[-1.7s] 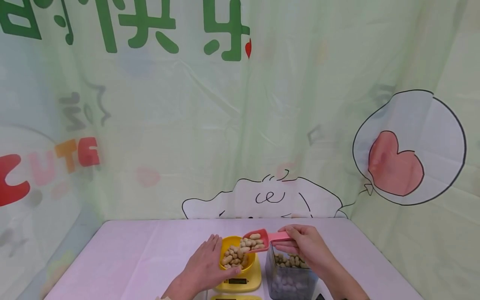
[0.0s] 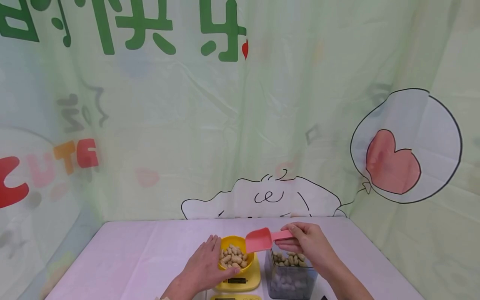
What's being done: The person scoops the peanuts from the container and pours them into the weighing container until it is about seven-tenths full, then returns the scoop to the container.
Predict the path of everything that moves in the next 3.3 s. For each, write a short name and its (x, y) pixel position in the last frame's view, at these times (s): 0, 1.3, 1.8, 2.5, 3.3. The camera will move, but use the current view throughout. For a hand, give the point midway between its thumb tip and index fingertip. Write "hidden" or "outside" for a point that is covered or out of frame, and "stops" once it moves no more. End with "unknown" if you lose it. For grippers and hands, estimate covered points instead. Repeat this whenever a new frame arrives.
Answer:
pink plastic scoop: (266, 238) (298, 238) (304, 246) (305, 251) (298, 256)
right hand: (296, 228) (330, 229) (336, 237) (335, 239) (327, 247)

